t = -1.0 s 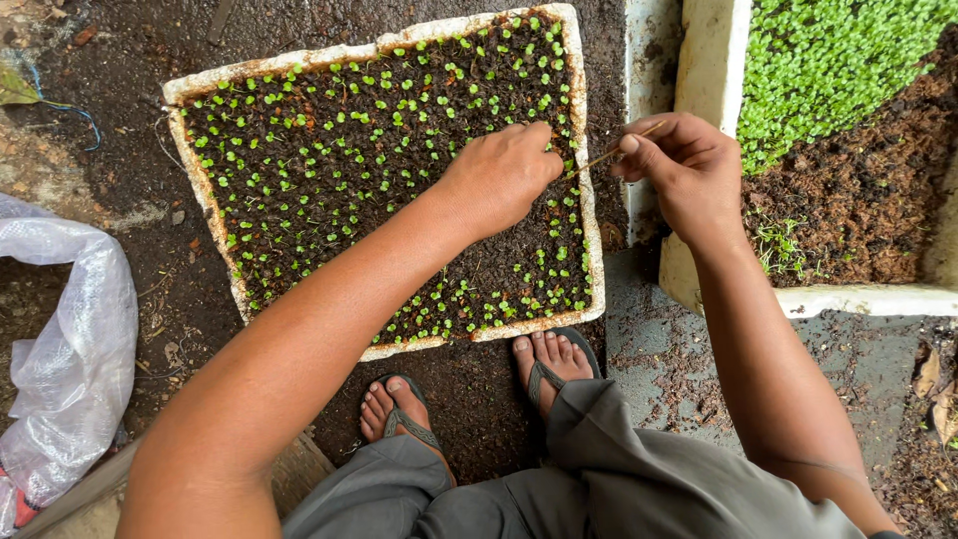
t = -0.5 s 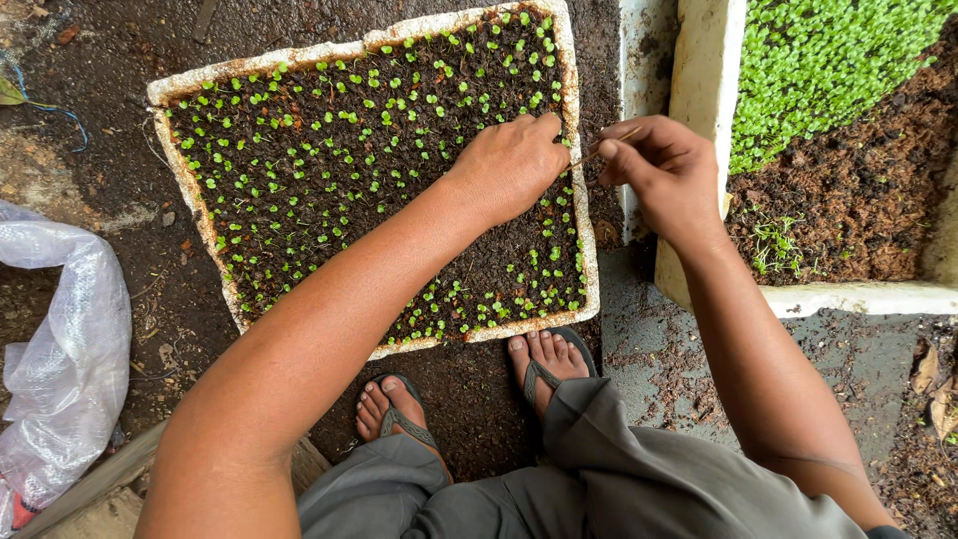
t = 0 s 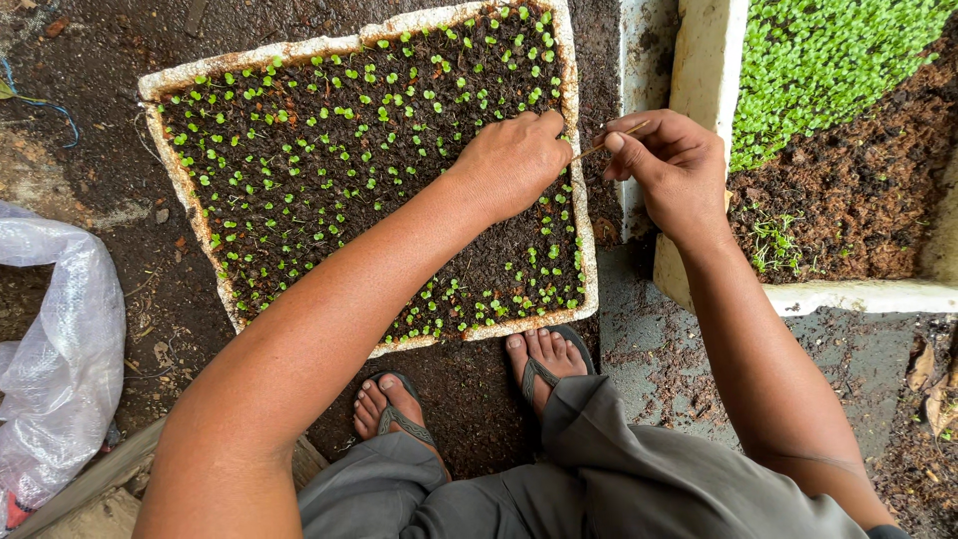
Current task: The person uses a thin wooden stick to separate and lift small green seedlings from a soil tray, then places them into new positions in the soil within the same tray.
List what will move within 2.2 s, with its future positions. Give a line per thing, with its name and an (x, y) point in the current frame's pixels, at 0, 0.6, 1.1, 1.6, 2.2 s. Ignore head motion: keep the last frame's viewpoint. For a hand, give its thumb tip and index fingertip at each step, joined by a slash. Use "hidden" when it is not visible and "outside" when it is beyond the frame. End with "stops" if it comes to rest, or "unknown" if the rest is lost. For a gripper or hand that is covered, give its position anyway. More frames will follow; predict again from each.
thin wooden stick: (600, 145) (579, 161) (596, 146) (489, 238) (471, 243)
left hand: (549, 153)/(549, 162) (493, 135)/(507, 149) (391, 196)/(380, 199) (414, 269)/(427, 270) (426, 281)/(421, 267)
right hand: (608, 136)/(612, 126) (588, 155)/(587, 152) (615, 139)/(623, 128) (505, 232)/(499, 219) (483, 243)/(479, 228)

